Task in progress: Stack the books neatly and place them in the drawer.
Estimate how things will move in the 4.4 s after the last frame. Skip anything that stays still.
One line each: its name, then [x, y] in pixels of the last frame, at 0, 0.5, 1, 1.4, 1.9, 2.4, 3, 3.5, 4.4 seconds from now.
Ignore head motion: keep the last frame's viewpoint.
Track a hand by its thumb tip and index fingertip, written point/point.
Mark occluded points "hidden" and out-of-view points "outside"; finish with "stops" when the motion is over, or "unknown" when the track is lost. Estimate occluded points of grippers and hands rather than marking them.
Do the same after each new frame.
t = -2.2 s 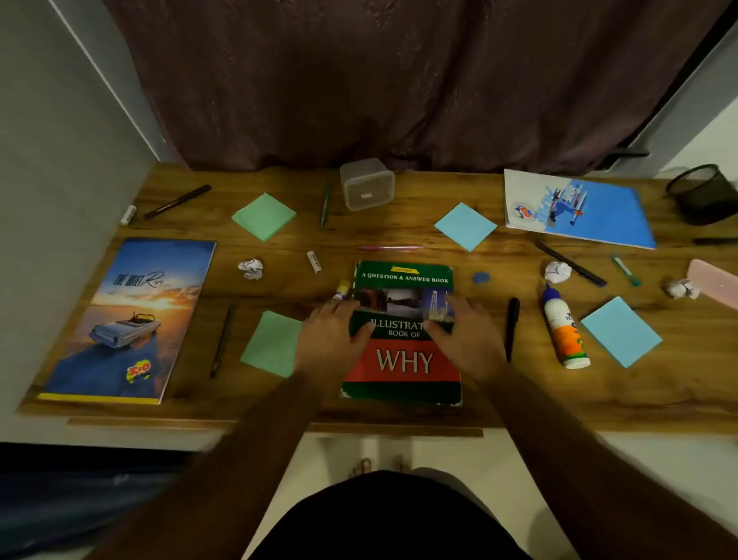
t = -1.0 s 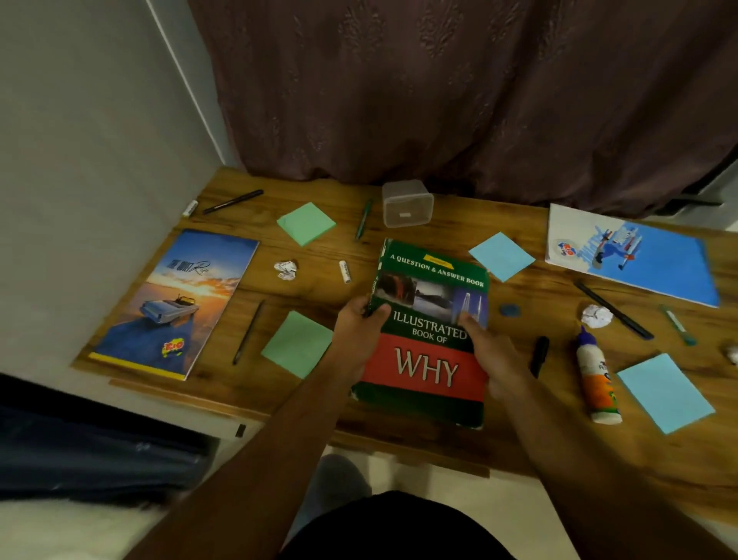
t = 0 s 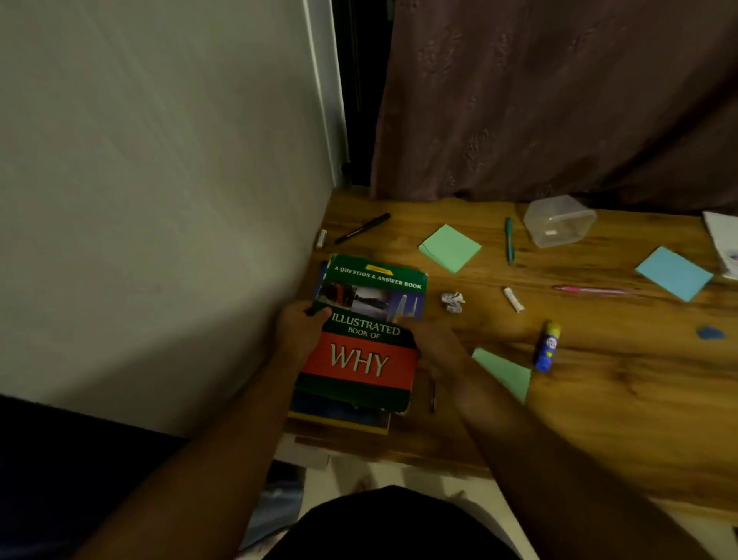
green and red WHY book: [364, 331] [360, 325] [356, 325] [361, 325] [373, 299] [511, 309] outside outside outside
blue notebook with car cover: [346, 387] [346, 387] [348, 381] [351, 383] [351, 380] [488, 404] outside outside outside
left hand: [328, 309]/[327, 310] [324, 310]/[313, 315] [330, 315]/[313, 311] [334, 304]/[322, 312] [336, 264]/[335, 267] [476, 264]/[474, 274] outside outside outside
right hand: [395, 319]/[395, 326] [385, 308]/[389, 321] [385, 308]/[390, 323] [396, 310]/[398, 319] [408, 297]/[407, 302] [551, 317]/[550, 322] outside outside outside

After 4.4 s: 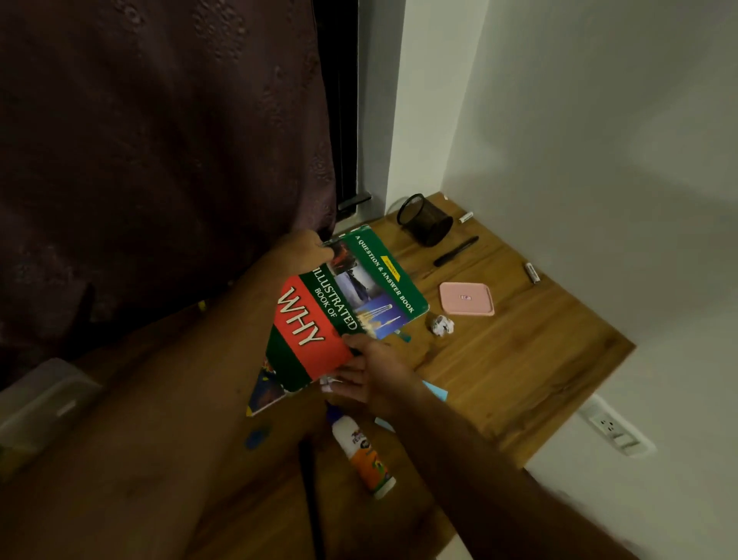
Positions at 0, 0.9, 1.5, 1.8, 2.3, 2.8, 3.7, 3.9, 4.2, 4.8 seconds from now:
green and red WHY book: [334, 307] [344, 269] [343, 271] [349, 268] [349, 236] [449, 248] [609, 327] [601, 340] [594, 341] [589, 337]
blue notebook with car cover: [268, 383] [275, 262] [274, 266] [271, 255] [296, 303] [441, 353] [618, 246] [611, 260] [605, 256] [602, 260]
blue and white notebook with airplane cover: [331, 268] [331, 268] [387, 310] [251, 260] [236, 257] [341, 243] [547, 214] [547, 221] [544, 214] [542, 221]
left hand: [330, 253]/[324, 261] [335, 245]/[330, 250] [353, 244]/[333, 244] [361, 233]/[343, 236] [345, 190]/[325, 191] [384, 212]/[387, 213] [547, 298]/[532, 280] [543, 316]/[522, 298] [543, 333]/[515, 304] [534, 329]/[501, 300]
right hand: [342, 340]/[337, 344] [344, 281]/[345, 288] [351, 282]/[349, 297] [352, 287]/[349, 298] [360, 274]/[357, 274] [499, 256]/[506, 247] [623, 320]/[624, 300] [617, 324]/[622, 306] [607, 335]/[611, 318] [602, 339]/[605, 321]

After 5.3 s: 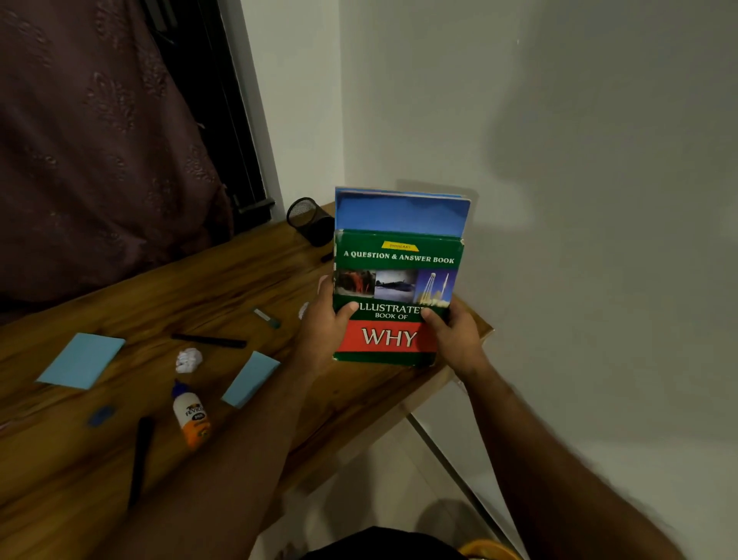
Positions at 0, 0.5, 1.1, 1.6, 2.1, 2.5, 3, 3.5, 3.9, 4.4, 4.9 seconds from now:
green and red WHY book: [394, 300] [386, 335] [395, 356] [390, 347] [384, 344] [380, 344] [383, 336] stops
blue notebook with car cover: [401, 217] [427, 266] [447, 313] [449, 306] [444, 305] stops
wooden desk drawer: hidden hidden hidden hidden hidden hidden hidden [360, 445] [360, 445] [359, 444] [355, 470]
left hand: [353, 300]/[342, 282] [356, 311]/[360, 303] [373, 327]/[371, 319] [374, 320]/[375, 305] [374, 323]/[374, 301] [385, 337]/[378, 307] [387, 375]/[388, 375] [329, 498]/[358, 504] [264, 519]/[312, 507] [245, 523]/[290, 482] outside/[317, 537]
right hand: [423, 308]/[427, 303] [414, 345]/[419, 352] [410, 371]/[416, 389] [412, 375]/[418, 380] [403, 374]/[411, 375] [411, 364]/[411, 373] [427, 382]/[412, 408] [420, 418]/[397, 448] [433, 398]/[406, 427] [430, 387]/[399, 406] [445, 416]/[422, 447]

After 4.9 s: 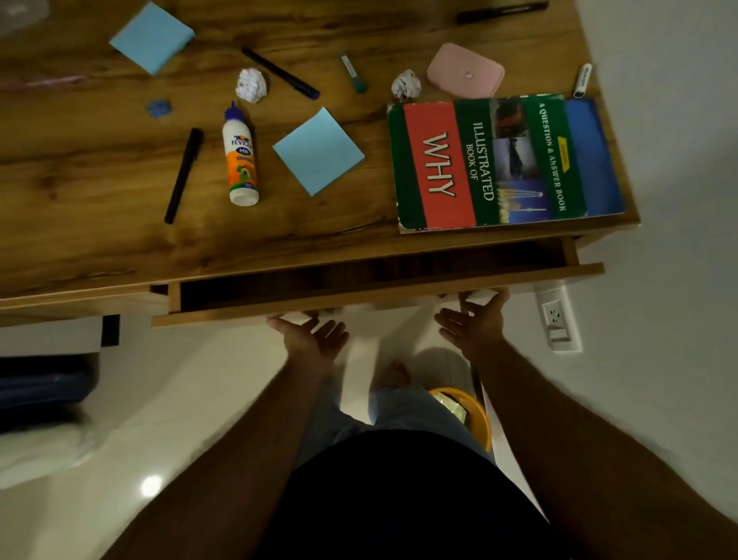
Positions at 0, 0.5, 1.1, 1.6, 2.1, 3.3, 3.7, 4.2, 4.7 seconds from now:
green and red WHY book: [485, 163] [485, 163] [485, 163] [485, 163] [485, 163] [480, 167] [497, 199] [465, 286] [449, 384]
blue notebook with car cover: [593, 156] [593, 156] [593, 156] [593, 156] [593, 156] [594, 159] [609, 173] [578, 243] [540, 315]
wooden desk drawer: [378, 284] [380, 289] [374, 295] [368, 331] [372, 343] [363, 335] stops
left hand: [274, 316]/[325, 317] [395, 286]/[391, 276] [394, 328]/[380, 295] [388, 396]/[391, 368] [384, 413]/[391, 395] [492, 118]/[464, 108] [495, 168]/[491, 141] [464, 228]/[441, 225] [422, 326]/[401, 333]
right hand: [500, 289]/[456, 303] [413, 285]/[420, 289] [397, 325]/[414, 294] [398, 384]/[425, 369] [400, 405]/[424, 383] [510, 235]/[490, 245] [512, 239]/[489, 244] [483, 327]/[480, 324] [504, 437]/[486, 423]

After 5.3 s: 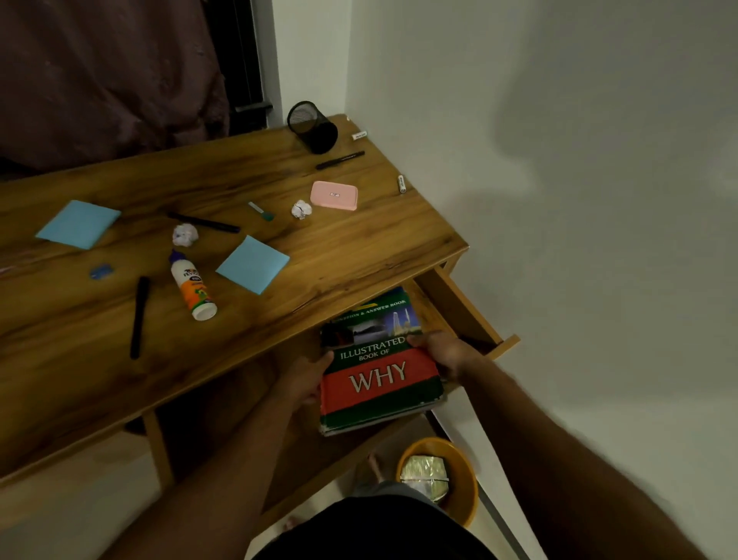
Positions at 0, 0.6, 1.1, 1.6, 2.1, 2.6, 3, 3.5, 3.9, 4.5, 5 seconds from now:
green and red WHY book: [375, 356] [394, 335] [405, 332] [410, 329] [415, 325] [406, 328] [406, 328] [406, 328] [406, 328] hidden hidden
wooden desk drawer: [317, 398] [317, 398] [317, 398] [317, 398] [317, 398] [317, 398] [317, 398] [345, 384] [332, 369] [321, 343] [326, 335]
left hand: [332, 350]/[330, 371] [363, 357]/[358, 356] [375, 353]/[360, 348] [377, 352]/[365, 345] [382, 349]/[374, 344] [342, 373]/[342, 375] [311, 461]/[327, 478] [320, 469]/[322, 473] [288, 424]/[292, 437] [210, 363]/[244, 365] [227, 337]/[233, 352]
right hand: [408, 335]/[406, 343] [415, 303]/[414, 312] [427, 313]/[426, 320] [433, 318]/[438, 316] [428, 323]/[431, 317] [398, 357]/[398, 353] [395, 403]/[393, 417] [398, 386]/[392, 395] [378, 351]/[370, 365] [357, 289]/[345, 320] [346, 277]/[333, 305]

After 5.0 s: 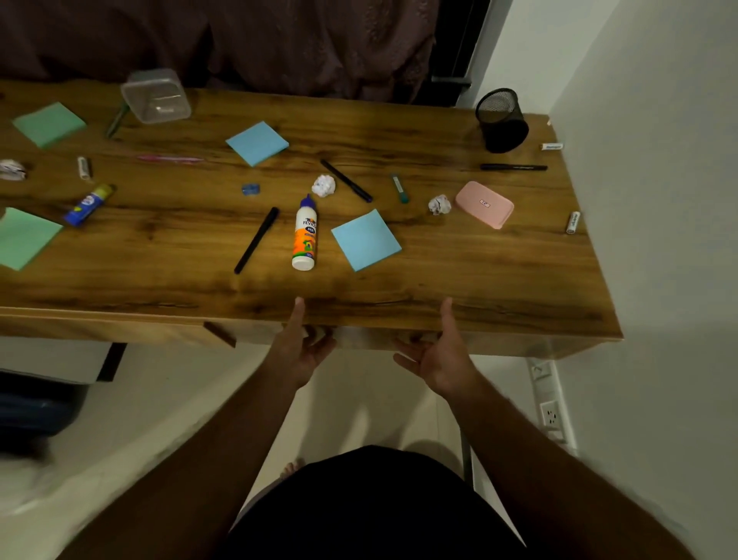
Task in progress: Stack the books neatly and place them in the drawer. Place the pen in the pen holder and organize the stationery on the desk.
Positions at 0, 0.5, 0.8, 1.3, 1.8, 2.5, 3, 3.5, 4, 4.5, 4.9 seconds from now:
black mesh pen holder: [502, 120] [502, 120] [502, 120] [502, 120] [502, 120] [505, 115] [498, 119] [488, 185] [467, 233] [472, 226] [472, 226]
left hand: [306, 297]/[309, 310] [375, 321]/[379, 330] [399, 321]/[405, 331] [361, 247]/[368, 253] [409, 198]/[417, 206] [462, 138]/[464, 141] [444, 146]/[443, 154] [508, 165]/[477, 160] [475, 255]/[452, 206] [477, 233]/[448, 178] [426, 185]/[416, 174]
right hand: [443, 299]/[417, 318] [431, 322]/[413, 340] [433, 309]/[415, 324] [411, 259]/[401, 269] [450, 221]/[442, 236] [514, 93]/[523, 108] [493, 100]/[515, 101] [480, 186]/[507, 153] [455, 250]/[485, 215] [489, 260]/[510, 202] [517, 168]/[517, 160]

